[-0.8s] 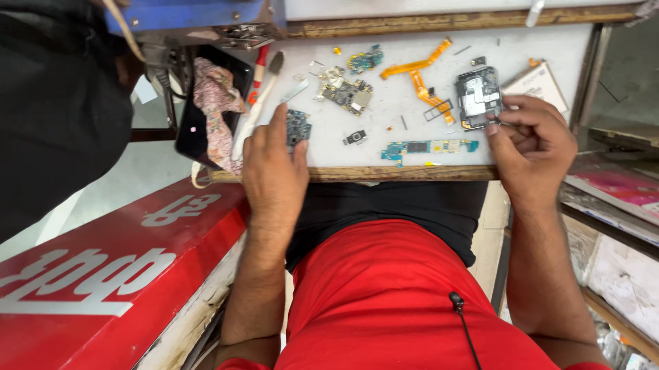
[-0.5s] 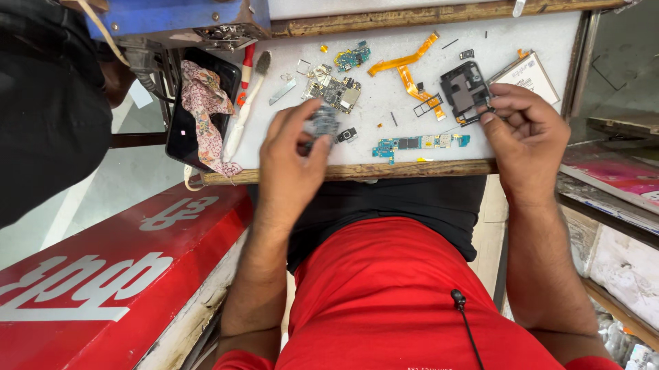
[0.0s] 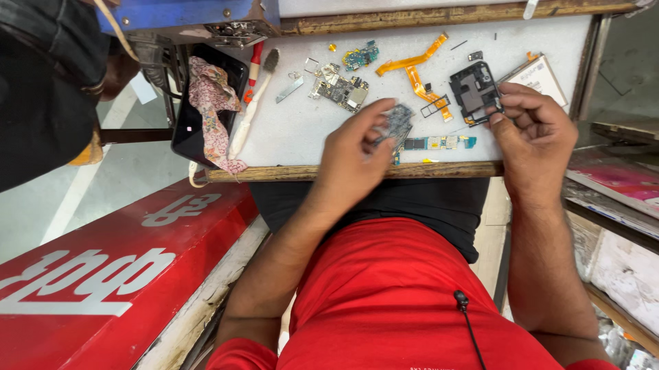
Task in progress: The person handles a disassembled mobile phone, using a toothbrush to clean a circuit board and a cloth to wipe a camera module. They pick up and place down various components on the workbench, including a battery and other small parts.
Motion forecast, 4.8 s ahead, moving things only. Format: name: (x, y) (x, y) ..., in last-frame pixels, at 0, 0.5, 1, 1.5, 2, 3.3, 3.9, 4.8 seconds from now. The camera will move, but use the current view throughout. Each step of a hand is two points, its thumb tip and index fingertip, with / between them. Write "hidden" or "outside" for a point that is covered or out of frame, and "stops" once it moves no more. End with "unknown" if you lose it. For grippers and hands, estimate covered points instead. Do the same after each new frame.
blue phone motherboard: (395, 124) (476, 97) (477, 86) (478, 80) stops
black plastic phone frame cover: (476, 94) (471, 79) stops
small teal charging board: (360, 56) (360, 56) (360, 56) (360, 56) (366, 54) (469, 89) (473, 137) (419, 114)
left hand: (390, 141)/(391, 99) (451, 133)/(460, 86) (474, 119)/(475, 77) (359, 118)/(330, 72) (359, 80)/(348, 46) (392, 134)/(393, 109) (415, 111)/(415, 104) (384, 73)/(384, 62)
right hand: (497, 116)/(508, 101) (493, 114)/(497, 93) (484, 114)/(492, 96) (506, 113)/(510, 100) (503, 113)/(504, 104) (464, 106)/(472, 86) (467, 144)/(482, 128) (436, 136)/(424, 111)

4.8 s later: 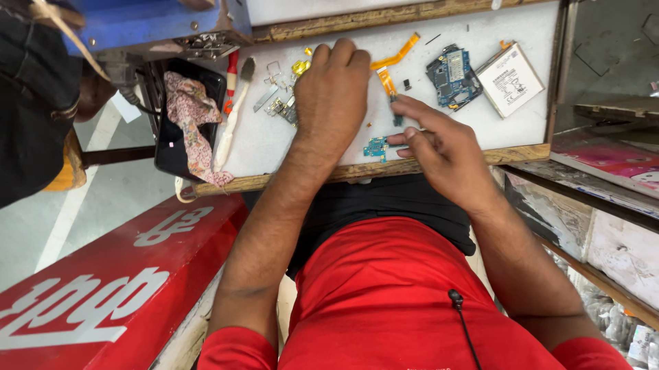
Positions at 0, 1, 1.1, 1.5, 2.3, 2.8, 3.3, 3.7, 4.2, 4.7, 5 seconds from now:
blue phone motherboard: (454, 75) (453, 82) (464, 89) (467, 117) (440, 140) (437, 141) (441, 150) (436, 152) (432, 154) (433, 141) (439, 130)
orange flex ribbon cable: (389, 86) (389, 86) (408, 104) (393, 104) (407, 174) (405, 162) (392, 160) (374, 170) (369, 170) (375, 160) (388, 166)
left hand: (363, 73)/(361, 63) (368, 84)/(379, 68) (368, 87)/(380, 70) (369, 80)/(377, 71) (407, 175)/(419, 159) (408, 170)/(417, 154) (408, 167)/(414, 156) (413, 168)/(412, 161) (410, 168)/(407, 162) (413, 149)/(411, 148) (388, 137)/(411, 139)
right hand: (419, 131)/(405, 107) (450, 97)/(467, 45) (455, 102)/(465, 70) (462, 127)/(461, 114) (448, 152)/(458, 102) (438, 157)/(452, 116) (429, 166)/(453, 121) (430, 169)/(446, 125) (430, 171)/(446, 130) (425, 156)/(436, 116) (428, 144)/(436, 99)

